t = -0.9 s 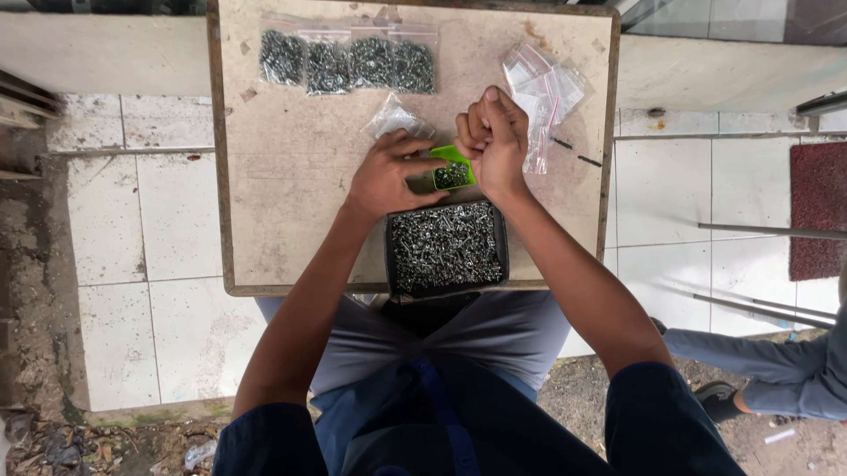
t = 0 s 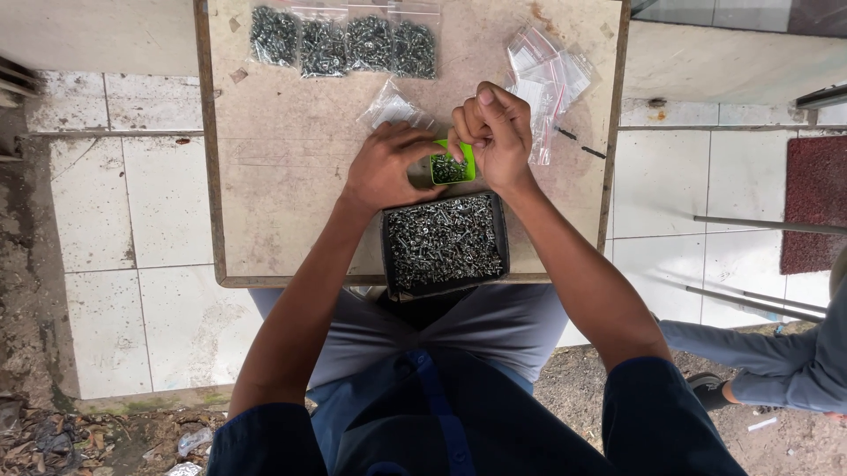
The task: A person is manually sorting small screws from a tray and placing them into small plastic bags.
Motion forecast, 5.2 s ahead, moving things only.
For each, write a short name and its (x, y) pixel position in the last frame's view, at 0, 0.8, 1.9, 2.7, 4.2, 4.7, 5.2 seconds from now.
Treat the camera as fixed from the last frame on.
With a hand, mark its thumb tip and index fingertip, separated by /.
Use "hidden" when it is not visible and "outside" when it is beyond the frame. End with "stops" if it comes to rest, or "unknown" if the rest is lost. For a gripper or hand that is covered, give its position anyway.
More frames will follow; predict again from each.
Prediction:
right hand: (480, 96)/(485, 130) (466, 120)/(477, 153) (478, 140)/(487, 170) (481, 145)/(475, 182) (442, 224)/(421, 216) (458, 228)/(450, 221) (415, 274)/(402, 256)

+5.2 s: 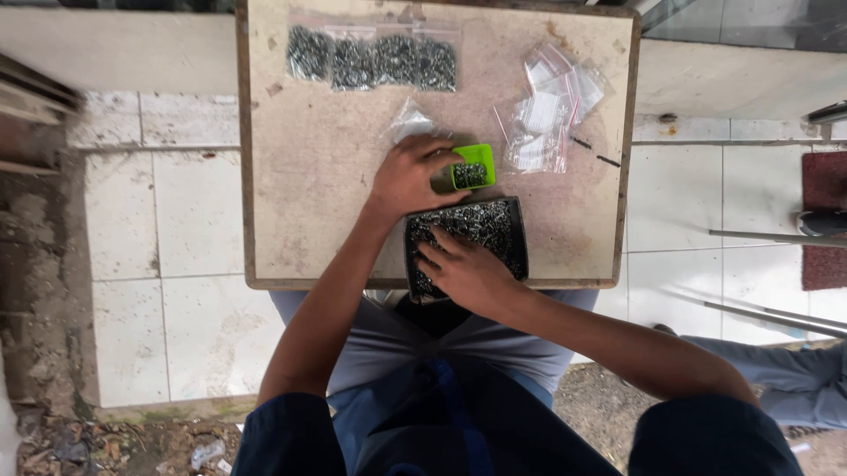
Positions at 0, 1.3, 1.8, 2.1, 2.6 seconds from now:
handful of small screws: hidden (481, 232) (515, 200) hidden hidden
left hand: (472, 192)/(465, 161) (470, 188)/(461, 158) (464, 188)/(465, 139) (465, 193)/(459, 144) (469, 192)/(460, 145)
right hand: (434, 278)/(422, 259) (472, 204)/(473, 223) (508, 168)/(499, 179) (474, 148)/(472, 163) (467, 144)/(466, 144)

